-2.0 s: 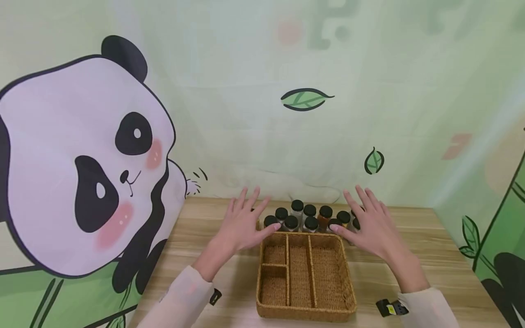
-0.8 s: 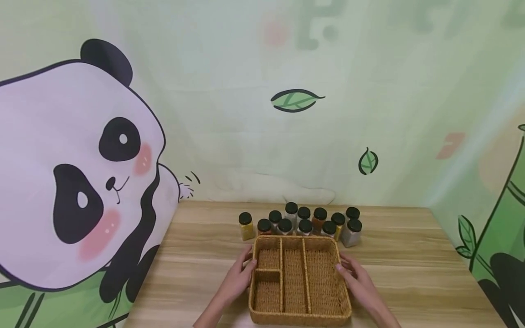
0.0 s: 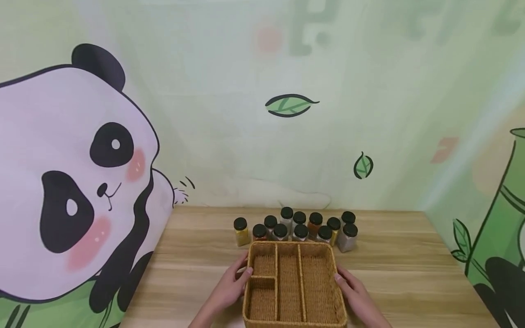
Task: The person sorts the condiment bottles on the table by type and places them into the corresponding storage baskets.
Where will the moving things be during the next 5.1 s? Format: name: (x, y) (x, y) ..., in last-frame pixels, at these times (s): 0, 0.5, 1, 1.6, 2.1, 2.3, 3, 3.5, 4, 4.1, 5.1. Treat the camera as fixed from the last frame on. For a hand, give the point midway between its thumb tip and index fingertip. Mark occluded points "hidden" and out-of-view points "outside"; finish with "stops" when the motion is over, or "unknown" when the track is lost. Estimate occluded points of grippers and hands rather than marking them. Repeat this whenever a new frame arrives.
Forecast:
black-lidded jar of gray-brown spice: (348, 238) (348, 238) (348, 238) (348, 238) (347, 238) (348, 237) (354, 235) (353, 233) (330, 246) (324, 251) (315, 255)
right hand: (327, 260) (326, 260) (327, 259) (347, 226) (339, 226) (339, 227) (345, 225) (344, 221) (322, 235) (317, 238) (307, 243)

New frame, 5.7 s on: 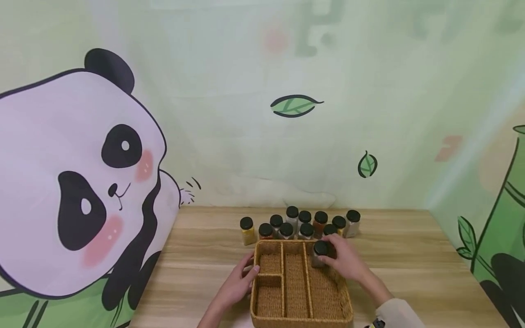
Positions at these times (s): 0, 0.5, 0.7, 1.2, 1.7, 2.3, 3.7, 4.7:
right hand: (312, 242) (312, 241) (310, 242) (311, 242) (311, 243) (330, 226) (340, 215) (346, 224)

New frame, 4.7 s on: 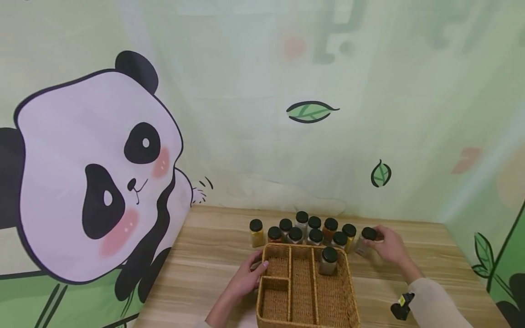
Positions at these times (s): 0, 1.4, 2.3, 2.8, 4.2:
black-lidded jar of pale gray spice: (366, 241) (353, 256) (333, 274) stops
right hand: (356, 232) (345, 241) (325, 261) stops

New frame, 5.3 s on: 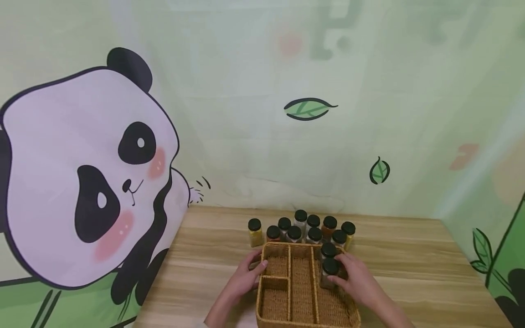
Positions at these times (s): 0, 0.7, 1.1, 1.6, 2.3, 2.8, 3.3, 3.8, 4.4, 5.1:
black-lidded jar of white seasoning: (339, 240) (339, 240) (339, 240) (339, 240) (339, 238) (338, 239) (338, 239) (347, 232) (346, 228) (331, 247)
right hand: (320, 261) (332, 251) (339, 231) (331, 228) (328, 230) (328, 229) (327, 228) (338, 216) (340, 210) (325, 224)

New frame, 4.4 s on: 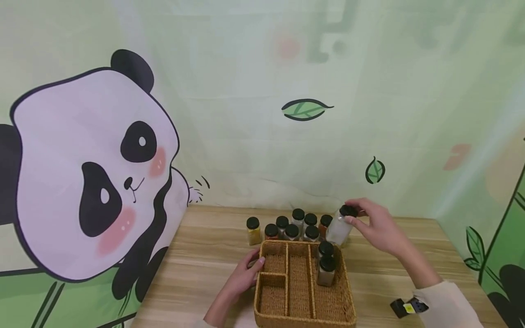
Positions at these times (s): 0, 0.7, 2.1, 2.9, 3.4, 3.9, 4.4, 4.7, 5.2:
black-lidded jar of white seasoning: (341, 225) (327, 243) (301, 253) (300, 254) stops
right hand: (336, 208) (322, 222) (294, 235) (291, 238) (290, 240) (290, 239) (299, 234) (321, 216) (335, 212)

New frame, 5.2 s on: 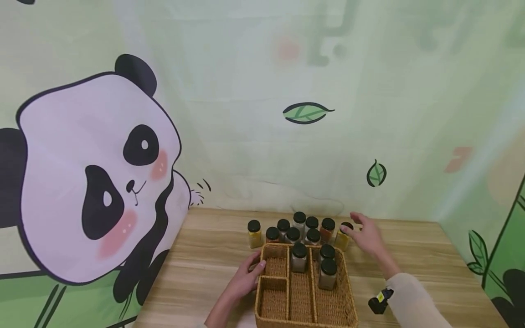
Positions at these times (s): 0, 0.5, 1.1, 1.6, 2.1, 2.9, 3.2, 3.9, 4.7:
black-lidded jar of yellow spice: (345, 235) (344, 235) (345, 236) (346, 238) (346, 238) (353, 241) (359, 241) (348, 233) (304, 241)
right hand: (336, 215) (336, 220) (333, 224) (335, 227) (336, 229) (342, 229) (346, 229) (338, 222) (300, 229)

